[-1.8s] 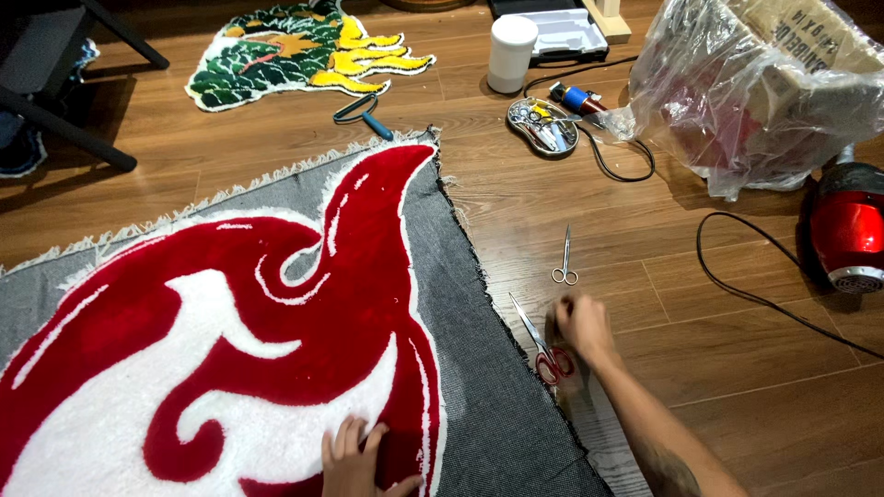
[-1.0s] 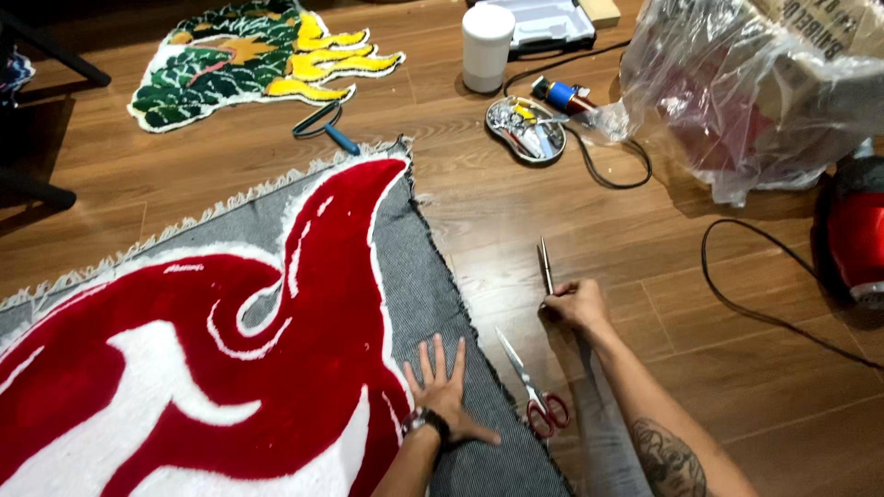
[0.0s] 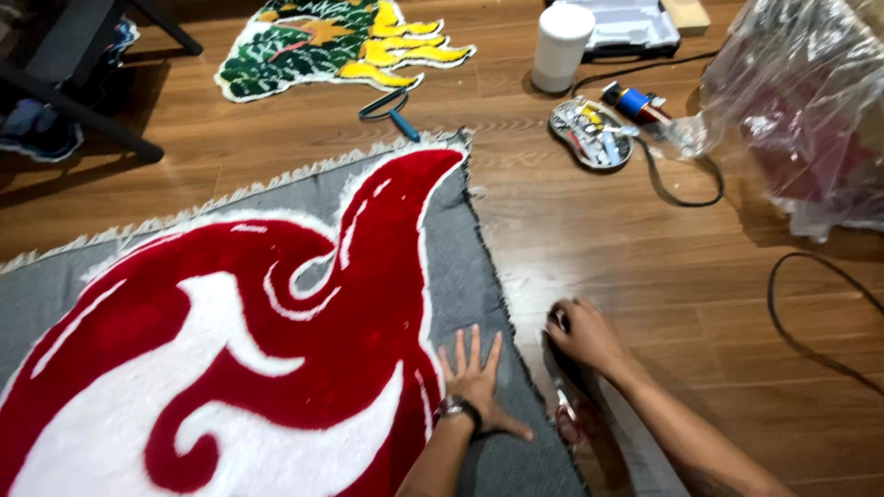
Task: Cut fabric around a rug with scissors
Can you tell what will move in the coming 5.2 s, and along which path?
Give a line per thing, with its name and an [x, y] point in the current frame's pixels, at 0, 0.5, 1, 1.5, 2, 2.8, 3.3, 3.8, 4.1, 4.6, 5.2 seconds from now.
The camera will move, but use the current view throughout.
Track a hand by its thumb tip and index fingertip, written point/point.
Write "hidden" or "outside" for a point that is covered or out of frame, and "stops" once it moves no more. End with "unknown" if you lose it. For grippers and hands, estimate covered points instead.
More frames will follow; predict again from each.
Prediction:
red-handled scissors: [564, 407] [572, 399] [540, 481] outside outside outside outside outside outside outside outside
red and white tufted rug on grey backing fabric: [221, 376] [221, 376] [219, 402] [230, 390] [240, 394] stops
left hand: [529, 443]/[497, 335] [525, 460]/[508, 371] outside outside/[423, 465] outside outside outside outside outside outside outside
right hand: [545, 322]/[549, 314] [572, 434]/[588, 413] outside/[539, 475] outside outside outside outside outside outside outside outside

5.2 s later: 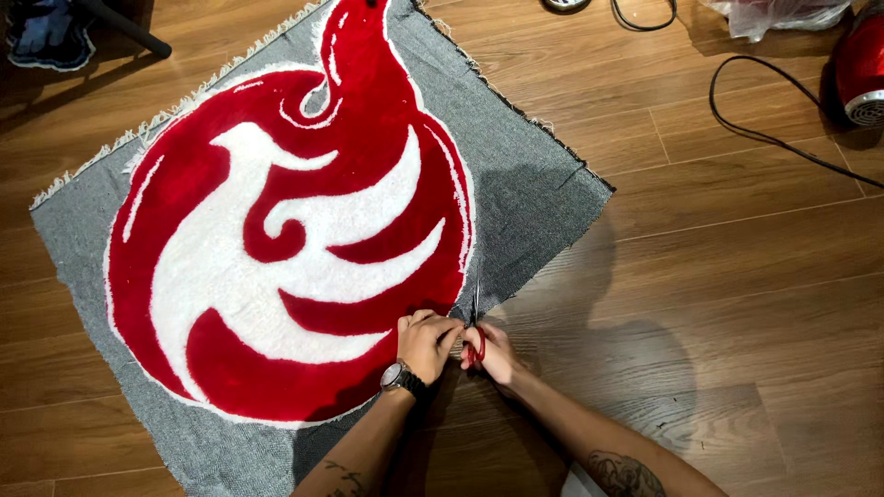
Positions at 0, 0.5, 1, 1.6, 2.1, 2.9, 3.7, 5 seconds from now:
red-handled scissors: [475, 331] [482, 334] [476, 322] [474, 313] [483, 316] [481, 310] [479, 296] [487, 280]
left hand: [461, 330]/[464, 328] [456, 318]/[442, 279] [449, 313]/[435, 277] [446, 324]/[432, 282] [472, 302]/[461, 283] [472, 288]/[472, 290] stops
right hand: [460, 332]/[463, 340] [466, 341]/[468, 345] [457, 328]/[464, 341] [457, 314]/[464, 327] [464, 315]/[468, 329] [470, 316]/[469, 319] [466, 299]/[465, 306] [473, 287]/[473, 294]

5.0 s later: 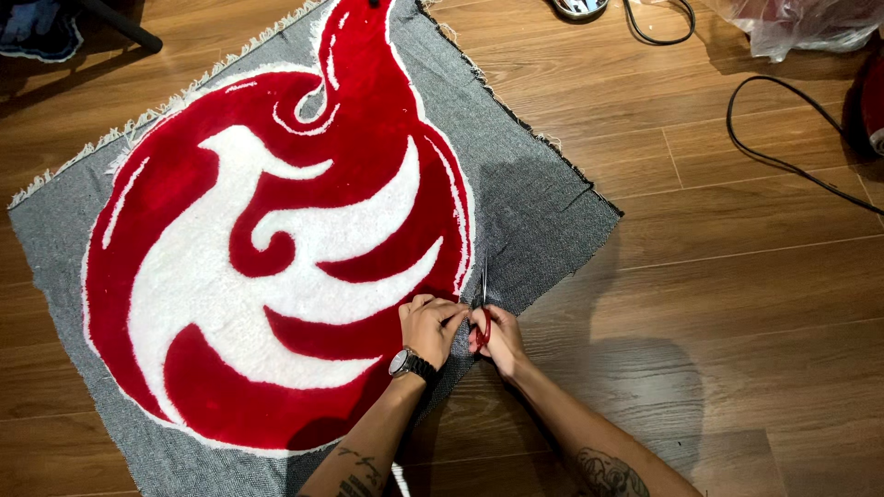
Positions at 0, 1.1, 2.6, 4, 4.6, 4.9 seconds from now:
red-handled scissors: [483, 306] [487, 298] [493, 278] [493, 256] [492, 252] [491, 246]
right hand: [469, 313]/[468, 320] [475, 299]/[475, 307] [476, 276]/[484, 290] [475, 249]/[484, 270] [473, 243]/[482, 262] [472, 231]/[480, 254]

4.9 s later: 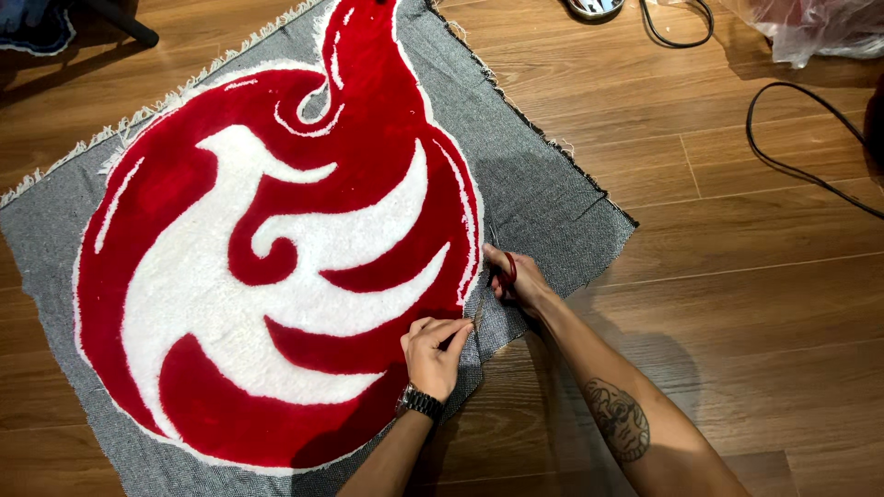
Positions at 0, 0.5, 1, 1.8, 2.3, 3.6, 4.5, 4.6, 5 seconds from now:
red-handled scissors: [504, 261] [505, 253] [501, 254] [524, 275] [507, 331] [513, 297] [531, 251] [530, 242] [504, 229]
red and white tufted rug on grey backing fabric: [267, 237] [267, 237] [267, 237] [261, 241] [217, 256] stops
left hand: [469, 328]/[472, 325] [469, 327]/[470, 324] [469, 327]/[471, 324] [438, 357]/[391, 306] [379, 377]/[338, 344] [416, 333]/[383, 302] [351, 397]/[291, 329] [349, 395]/[289, 327] [351, 307]/[296, 309]
right hand: [485, 245]/[493, 268] [486, 239]/[493, 263] [482, 246]/[493, 265] [524, 293]/[537, 263] [500, 355]/[510, 339] [509, 315]/[519, 290] [528, 270]/[536, 242] [522, 260]/[536, 235] [488, 249]/[503, 226]

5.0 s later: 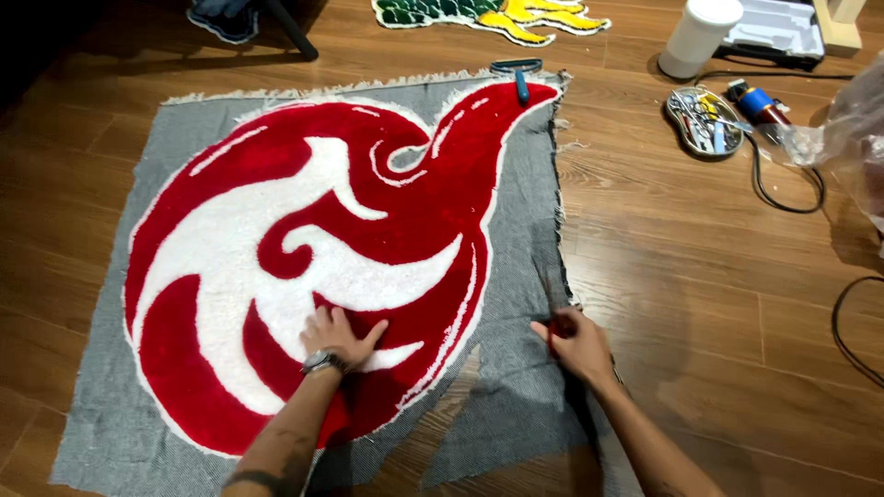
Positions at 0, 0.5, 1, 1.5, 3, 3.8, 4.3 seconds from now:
red-handled scissors: [555, 315] [512, 349] [489, 417] [527, 358] [723, 288] [690, 250] [574, 184]
left hand: [393, 328]/[346, 310] [479, 296]/[477, 279] [488, 325]/[474, 343] [498, 374]/[486, 371] [468, 455]/[444, 426] [490, 440]/[459, 435] [479, 282]/[409, 307]
right hand: [534, 327]/[555, 311] [488, 363]/[501, 362] [473, 417]/[482, 428] [517, 385]/[533, 364] [724, 318]/[718, 302] [698, 255]/[698, 236] [577, 188]/[580, 180]

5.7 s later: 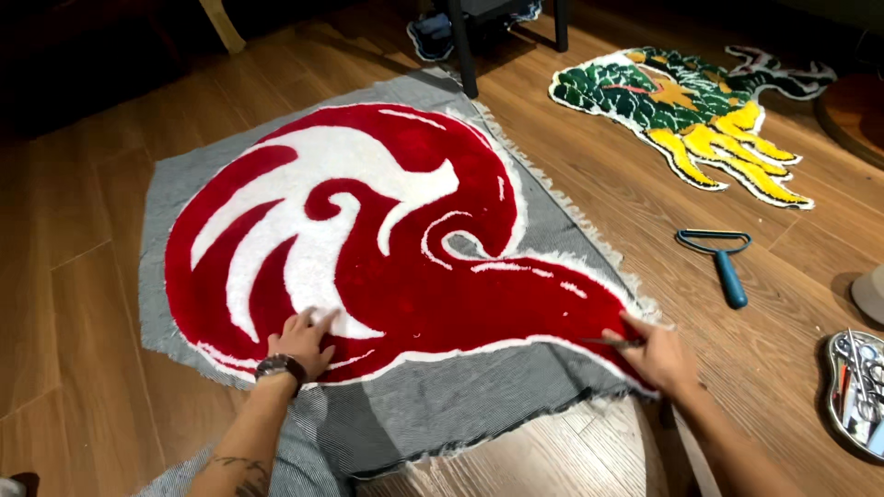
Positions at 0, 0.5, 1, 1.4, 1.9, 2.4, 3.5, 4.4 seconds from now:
red-handled scissors: [617, 344] outside [484, 490] [464, 456] [402, 408] [422, 414] [411, 351] outside
red and white tufted rug on grey backing fabric: [345, 214] [310, 223] [292, 245] [332, 268] [338, 249] [332, 247] [343, 226] [318, 245]
left hand: [339, 351]/[333, 310] [368, 402]/[338, 371] outside/[306, 431] outside/[412, 488] [383, 474]/[338, 395] outside/[349, 445] [301, 390]/[262, 361] outside
right hand: [600, 335]/[615, 314] outside/[490, 465] outside [446, 456]/[460, 408] [390, 409]/[415, 359] [404, 418]/[425, 389] [401, 346]/[411, 317] outside

